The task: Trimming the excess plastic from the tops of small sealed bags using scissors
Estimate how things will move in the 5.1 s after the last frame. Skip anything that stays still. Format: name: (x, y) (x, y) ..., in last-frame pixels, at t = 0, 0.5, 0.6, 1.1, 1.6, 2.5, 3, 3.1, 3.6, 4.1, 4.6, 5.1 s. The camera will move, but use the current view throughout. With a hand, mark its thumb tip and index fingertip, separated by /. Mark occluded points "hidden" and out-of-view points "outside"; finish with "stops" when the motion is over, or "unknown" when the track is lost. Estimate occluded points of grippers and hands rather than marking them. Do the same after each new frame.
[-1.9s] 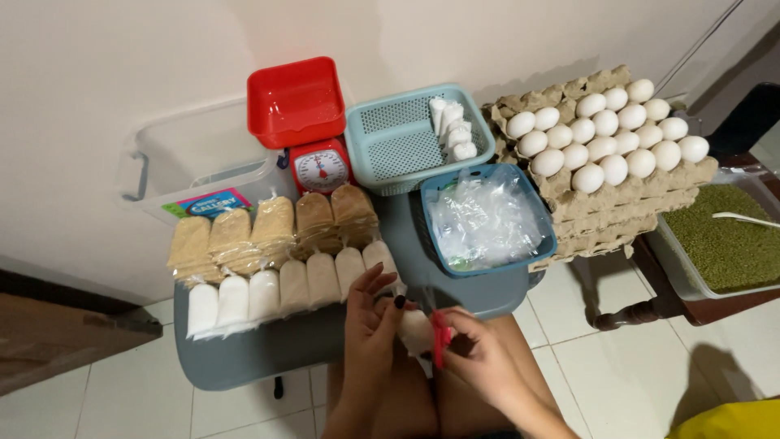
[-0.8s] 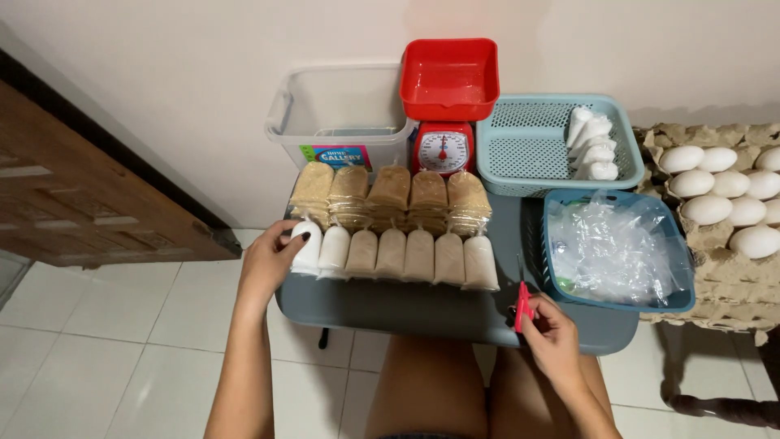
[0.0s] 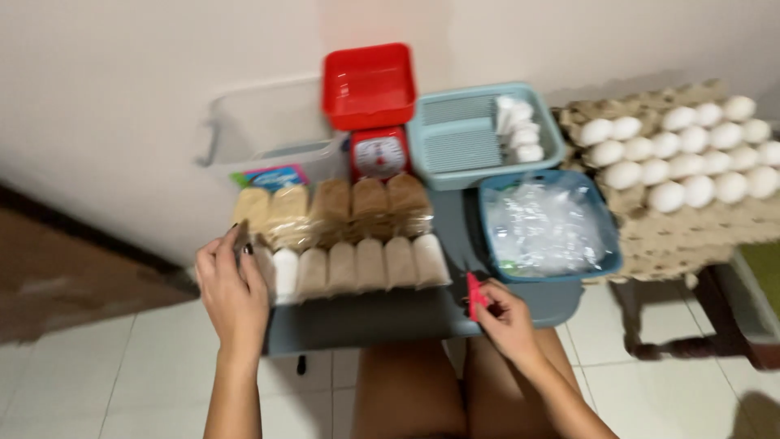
red-handled scissors: (473, 291) (486, 294) (482, 295) (484, 290) (491, 309) (508, 308) (510, 316) (506, 319) (513, 322) (506, 328) (511, 324) (530, 336)
small bag of white powder: (529, 154) (529, 154) (529, 154) (526, 147) (453, 238) (472, 296) (478, 307) (475, 309) (483, 316) (478, 322) (484, 320) (469, 330)
left hand: (246, 255)/(235, 229) (495, 156)/(506, 148) (517, 149)/(521, 144) (528, 132)/(517, 145) (439, 211)/(439, 226) (476, 308)/(467, 292) (487, 310)/(487, 288) (482, 307)/(474, 300) (484, 307)/(494, 288) (483, 290)/(500, 262) (481, 293)/(493, 272) (493, 296)/(516, 257)
right hand: (475, 301)/(474, 307) (485, 298)/(472, 299) (483, 303)/(472, 301) (484, 299)/(474, 301) (467, 317)/(471, 284) (489, 322)/(490, 301) (492, 329)/(494, 317) (486, 330)/(490, 323) (493, 330)/(496, 321) (488, 338)/(491, 325) (497, 335)/(495, 323) (522, 352)/(513, 349)

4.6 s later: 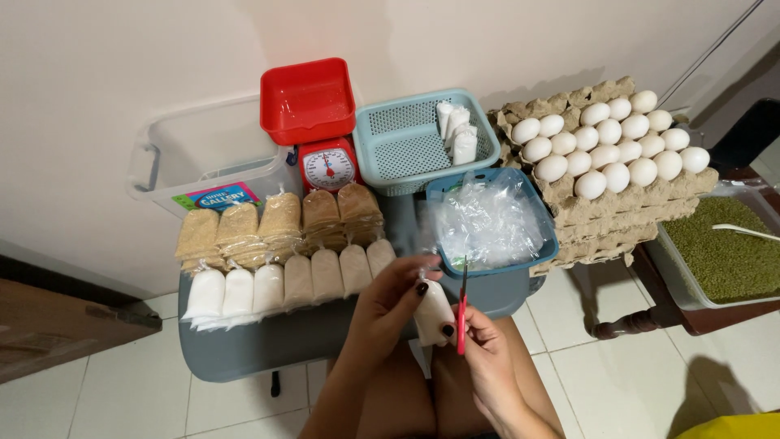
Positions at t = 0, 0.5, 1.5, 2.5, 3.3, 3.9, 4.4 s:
red-handled scissors: (462, 315) (475, 323) (517, 323) (532, 326) (522, 305) (523, 302) (469, 306)
small bag of white powder: (434, 313) (414, 323) (436, 333) (432, 301) (427, 283) (419, 308) (435, 298)
left hand: (421, 286)/(432, 265) (431, 287)/(448, 249) (465, 295)/(495, 281) (457, 269)/(475, 244) (463, 255)/(480, 221) (438, 266)/(446, 232) (428, 310)/(420, 285)
right hand: (450, 326)/(448, 316) (469, 339)/(461, 337) (520, 344)/(535, 359) (534, 354)/(539, 359) (517, 323)/(511, 346) (501, 312)/(489, 309) (444, 325)/(440, 307)

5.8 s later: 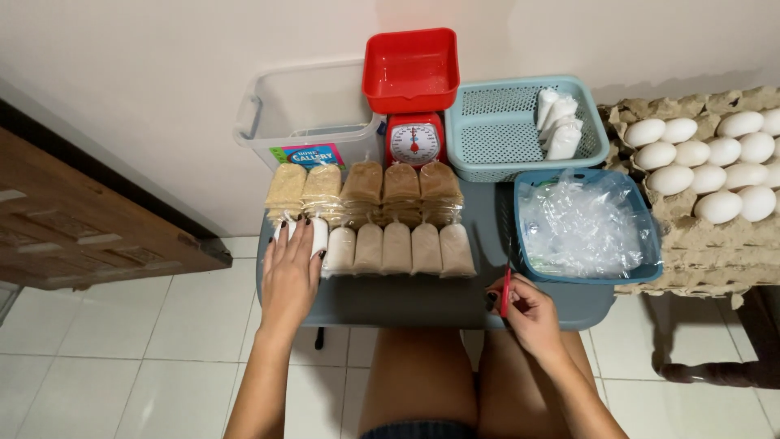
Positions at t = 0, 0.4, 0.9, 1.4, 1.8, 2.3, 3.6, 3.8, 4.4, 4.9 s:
red-handled scissors: (506, 287) (507, 286) (503, 292) (514, 289) (510, 290) (542, 300) (571, 312) (570, 315) (567, 316) (574, 315)
small bag of white powder: (563, 143) (563, 143) (563, 143) (568, 139) (566, 121) (508, 243) (537, 307) (537, 321) (533, 324) (542, 325)
left hand: (317, 256)/(310, 225) (314, 253)/(307, 225) (366, 227)/(379, 198) (573, 147)/(553, 138) (569, 121)/(551, 122) (502, 237)/(505, 225) (543, 336)/(538, 312) (541, 297)/(543, 296) (539, 274)/(538, 280) (541, 287)/(558, 276)
right hand: (500, 299)/(491, 296) (493, 298)/(494, 306) (496, 293)/(489, 295) (510, 290)/(500, 296) (502, 292)/(497, 295) (525, 301)/(515, 279) (540, 319)/(544, 298) (539, 323)/(538, 303) (538, 322)/(532, 310) (545, 319)/(538, 310)

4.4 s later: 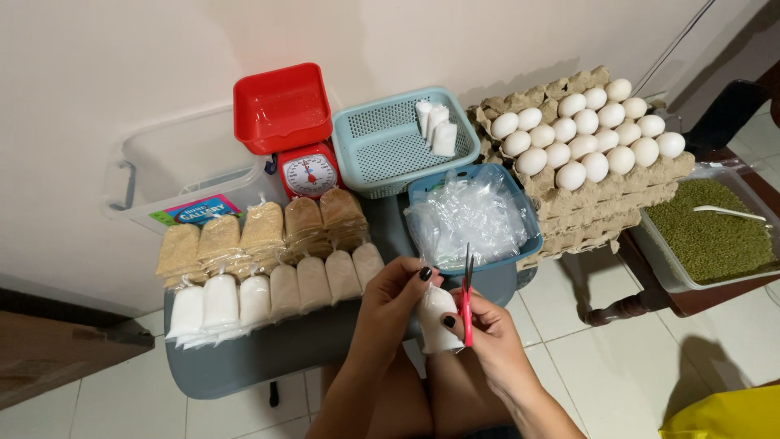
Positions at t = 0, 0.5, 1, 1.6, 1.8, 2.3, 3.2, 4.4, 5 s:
red-handled scissors: (467, 304) (472, 301) (471, 302) (477, 306) (491, 318) (510, 299) (509, 294) stops
small bag of white powder: (439, 321) (445, 319) (444, 321) (428, 315) (430, 312) (434, 313) (438, 304) (434, 261) (424, 297)
left hand: (428, 274)/(429, 279) (430, 286)/(443, 272) (430, 295)/(439, 254) (428, 282)/(443, 250) (441, 280)/(464, 246) (460, 282)/(484, 252) (466, 280)/(493, 251) (457, 228)/(454, 171) (441, 264)/(463, 237)
right hand: (444, 316)/(438, 307) (450, 312)/(443, 305) (449, 313)/(443, 309) (458, 322)/(447, 312) (480, 337)/(490, 342) (506, 324)/(529, 336) (505, 315)/(530, 329) (513, 306)/(507, 330) (503, 305)/(497, 326)

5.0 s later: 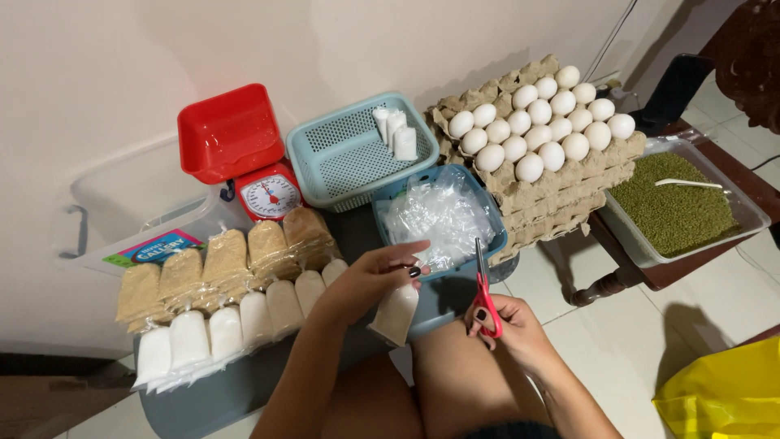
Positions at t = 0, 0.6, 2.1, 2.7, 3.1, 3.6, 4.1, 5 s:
red-handled scissors: (484, 294) (469, 321) (395, 309) (393, 309) (400, 312) (402, 305) (402, 307) (423, 307)
small bag of white powder: (395, 312) (430, 307) (225, 323) stops
small bag of white powder: (405, 143) (405, 143) (405, 143) (405, 143) (405, 143) (407, 142) (374, 139) (392, 312)
left hand: (408, 276)/(428, 245) (421, 271)/(418, 238) (212, 326)/(212, 307) (230, 338)/(212, 304) (366, 176)/(367, 155) (410, 144)/(390, 138) (371, 143)/(358, 144) (389, 309)/(385, 293)
right hand: (475, 310)/(472, 331) (447, 339)/(444, 319) (386, 317)/(388, 325) (392, 315)/(390, 321) (389, 313)/(388, 315) (389, 310)/(390, 311) (394, 310)/(388, 313) (405, 331)/(401, 331)

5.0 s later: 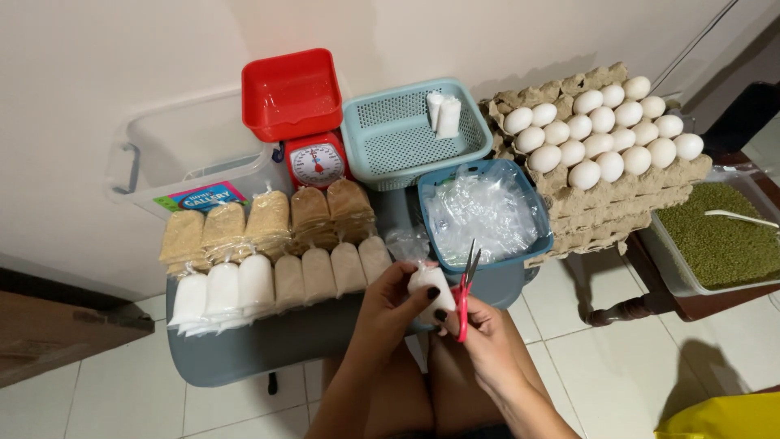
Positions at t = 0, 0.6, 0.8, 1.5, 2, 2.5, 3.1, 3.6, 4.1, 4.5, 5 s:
red-handled scissors: (463, 294) (479, 288) (471, 295) (463, 306) (473, 301) (472, 301) (516, 322) (520, 319) (518, 317) (515, 319) (539, 307)
small bag of white powder: (431, 294) (450, 289) (444, 292) (437, 306) (447, 301) (443, 301) (444, 334) (438, 336) (438, 336) (434, 332) (459, 251)
left hand: (431, 290)/(429, 273) (430, 289)/(412, 274) (430, 291)/(431, 258) (411, 266)/(427, 231) (425, 283)/(425, 243) (439, 280)/(446, 253) (467, 308)/(489, 262) (467, 314)/(492, 271) (467, 315)/(495, 274) (463, 311)/(491, 269) (486, 229)/(507, 205)
right hand: (443, 314)/(436, 313) (454, 301)/(450, 283) (447, 306)/(445, 300) (436, 320)/(429, 305) (450, 314)/(444, 303) (453, 316)/(446, 310) (504, 353)/(528, 352) (512, 349)/(543, 354) (509, 347)/(543, 354) (509, 342)/(541, 354) (531, 336)/(545, 353)

